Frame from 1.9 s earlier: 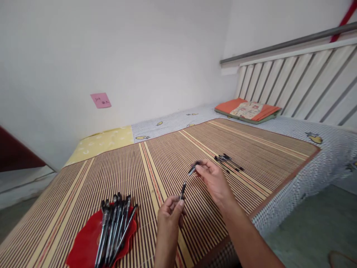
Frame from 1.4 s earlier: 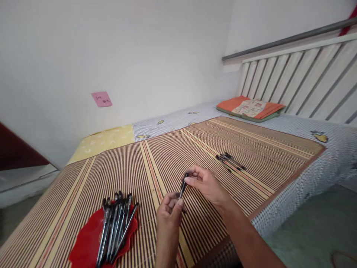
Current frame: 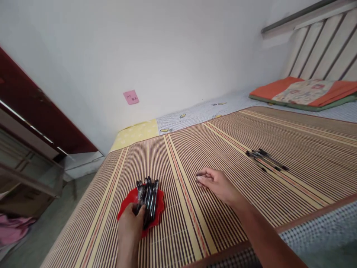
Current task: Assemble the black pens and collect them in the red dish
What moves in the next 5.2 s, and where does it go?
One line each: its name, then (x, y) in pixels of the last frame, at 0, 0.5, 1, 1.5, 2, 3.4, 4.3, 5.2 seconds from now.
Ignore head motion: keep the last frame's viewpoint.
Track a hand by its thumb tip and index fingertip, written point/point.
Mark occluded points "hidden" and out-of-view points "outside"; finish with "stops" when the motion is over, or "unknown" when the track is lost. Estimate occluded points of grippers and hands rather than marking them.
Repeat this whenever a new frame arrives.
black pen: (139, 201) (138, 198) (145, 196) stops
bunch of loose pen parts: (266, 159) (266, 159) (266, 159) (252, 151) (245, 155) (212, 178) (212, 179) (212, 176)
left hand: (142, 205)/(140, 209) (140, 200)/(140, 201) (186, 193)/(182, 188) (207, 197)/(206, 198) (210, 198)/(209, 201) (197, 171)/(196, 168) (190, 186)/(188, 185) (189, 187)/(188, 188)
right hand: (197, 178)/(196, 177) (198, 178)/(197, 177) (224, 164)/(220, 162) (246, 153)/(251, 147) (244, 157)/(244, 152) (221, 167)/(216, 164) (218, 176)/(217, 177) (219, 189)/(218, 189)

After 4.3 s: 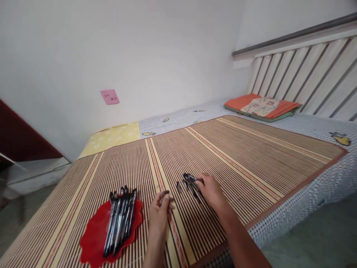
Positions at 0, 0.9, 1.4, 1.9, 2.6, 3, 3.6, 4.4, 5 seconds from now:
pen barrel with black grip: hidden (193, 190) (194, 191) (173, 227) (185, 218) (175, 202) (172, 213) (164, 204) (166, 204)
left hand: (171, 195)/(169, 193) (169, 196)/(169, 197) (170, 196)/(170, 197) (161, 194)/(165, 195) (149, 196)/(151, 197) (166, 196)/(167, 194) (165, 196)/(166, 196) (166, 197)/(167, 194) (173, 197)/(173, 196)
right hand: (198, 181)/(197, 183) (199, 195)/(198, 195) (198, 196)/(197, 197) (174, 215)/(174, 217) (184, 217)/(186, 216) (178, 207)/(180, 209) (203, 173)/(202, 174) (199, 188)/(198, 188) (177, 190)/(179, 193)

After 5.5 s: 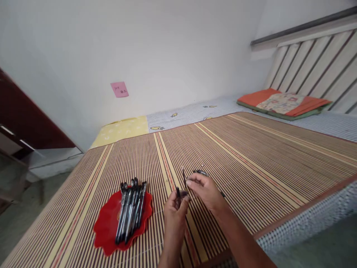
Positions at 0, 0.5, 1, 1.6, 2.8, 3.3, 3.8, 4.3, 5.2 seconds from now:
pen barrel with black grip: (178, 199) (186, 201) (189, 202) (189, 203) stops
thin pen refill: (185, 181) (199, 184) (205, 179) (207, 180) (208, 177) (207, 177) (209, 177) (208, 178) (201, 187)
left hand: (190, 195)/(187, 190) (199, 200)/(197, 197) (196, 198)/(201, 194) (197, 199)/(202, 194) (194, 200)/(200, 194) (193, 200)/(196, 191) (193, 201)/(195, 194) stops
right hand: (187, 181)/(187, 183) (198, 172)/(195, 174) (215, 163)/(212, 161) (216, 162)/(212, 162) (216, 165)/(210, 162) (216, 164)/(209, 162) (217, 165)/(212, 163) (214, 169)/(208, 166) (204, 176)/(198, 175)

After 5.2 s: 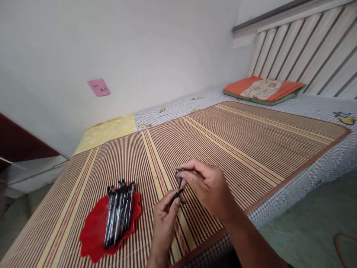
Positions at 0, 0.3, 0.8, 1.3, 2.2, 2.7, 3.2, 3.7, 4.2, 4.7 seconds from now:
pen barrel with black grip: (173, 199) (171, 197) (162, 197) (164, 197) (174, 199) (173, 203) (174, 204) (172, 203) (170, 201) (174, 194)
thin pen refill: (180, 183) (170, 182) (159, 181) hidden hidden hidden hidden hidden hidden hidden
clear and black pen cap: hidden hidden (183, 176) (186, 171) (175, 179) (172, 180) (171, 181) (169, 179) (169, 180) (178, 169)
left hand: (180, 197)/(182, 190) (172, 193)/(175, 188) (161, 189)/(163, 183) (163, 189)/(167, 185) (174, 191)/(177, 189) (172, 192)/(170, 186) (173, 195)/(168, 182) (171, 190)/(168, 183) (171, 191)/(169, 185) (176, 194)/(175, 185)
right hand: (182, 172)/(178, 172) (170, 185)/(169, 191) (190, 167)/(186, 166) (185, 173)/(183, 170) (174, 184)/(175, 184) (170, 186)/(172, 188) (167, 187)/(173, 190) (167, 184)/(172, 187) (169, 180)/(172, 186) (177, 167)/(179, 173)

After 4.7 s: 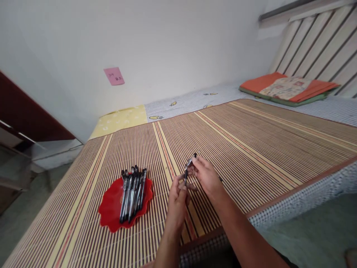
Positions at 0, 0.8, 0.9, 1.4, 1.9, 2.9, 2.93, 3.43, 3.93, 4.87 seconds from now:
pen barrel with black grip: (185, 183) (185, 184) (185, 185) (185, 188) (188, 188) (183, 193) (183, 193) (182, 191) (183, 191) (182, 188)
clear and black pen cap: (191, 160) (190, 161) (189, 162) (189, 163) (187, 166) (180, 173) (181, 173) hidden hidden hidden
left hand: (188, 183)/(186, 175) (187, 184)/(187, 175) (186, 184)/(186, 175) (189, 183)/(189, 181) (194, 185)/(194, 188) (185, 183)/(185, 181) (185, 183)/(185, 181) (182, 181)/(182, 190) (181, 184)/(184, 194) (186, 184)/(189, 183)
right hand: (191, 157)/(191, 164) (189, 159)/(189, 166) (187, 160)/(188, 167) (187, 161)/(190, 169) (184, 165)/(189, 171) (181, 170)/(182, 174) (181, 169)/(183, 174) (178, 172)/(184, 177) (181, 177)/(187, 182) (181, 175)/(185, 185)

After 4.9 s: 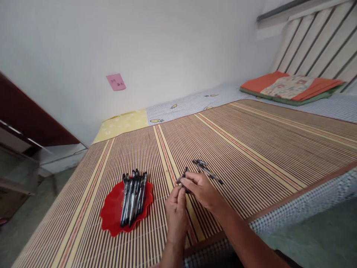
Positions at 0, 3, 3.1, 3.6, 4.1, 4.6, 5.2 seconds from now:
pen barrel with black grip: (182, 191) (194, 187) (195, 187) (190, 185) (187, 185) stops
left hand: (185, 188)/(188, 187) (193, 189)/(199, 197) (193, 190)/(198, 198) (189, 188)/(194, 197) (187, 188)/(192, 192) (187, 188)/(187, 192) (188, 188)/(186, 195)
right hand: (180, 179)/(184, 189) (203, 175)/(198, 180) (203, 176)/(199, 181) (197, 174)/(193, 175) (190, 175)/(187, 175) (186, 175)/(181, 176) (184, 173)/(185, 178)

